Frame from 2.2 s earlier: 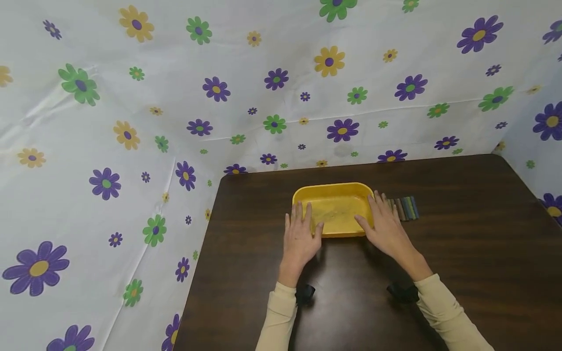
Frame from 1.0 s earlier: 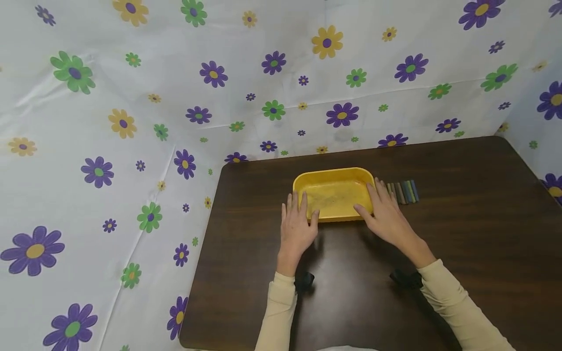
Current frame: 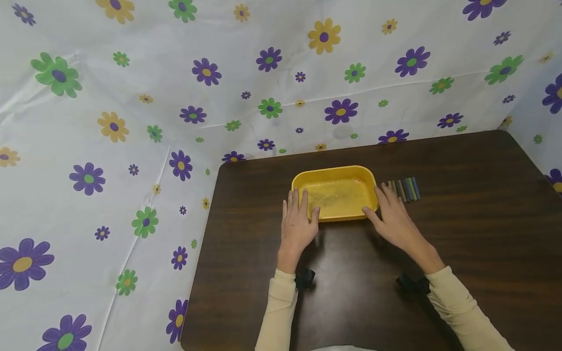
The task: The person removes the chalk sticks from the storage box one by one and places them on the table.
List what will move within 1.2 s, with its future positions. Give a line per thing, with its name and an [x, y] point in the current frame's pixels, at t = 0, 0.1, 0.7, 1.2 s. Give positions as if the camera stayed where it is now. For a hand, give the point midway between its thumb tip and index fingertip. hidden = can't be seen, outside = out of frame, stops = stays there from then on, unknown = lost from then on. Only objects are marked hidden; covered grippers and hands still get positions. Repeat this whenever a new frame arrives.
right hand: [372, 198] [371, 198] [361, 192] [368, 197]

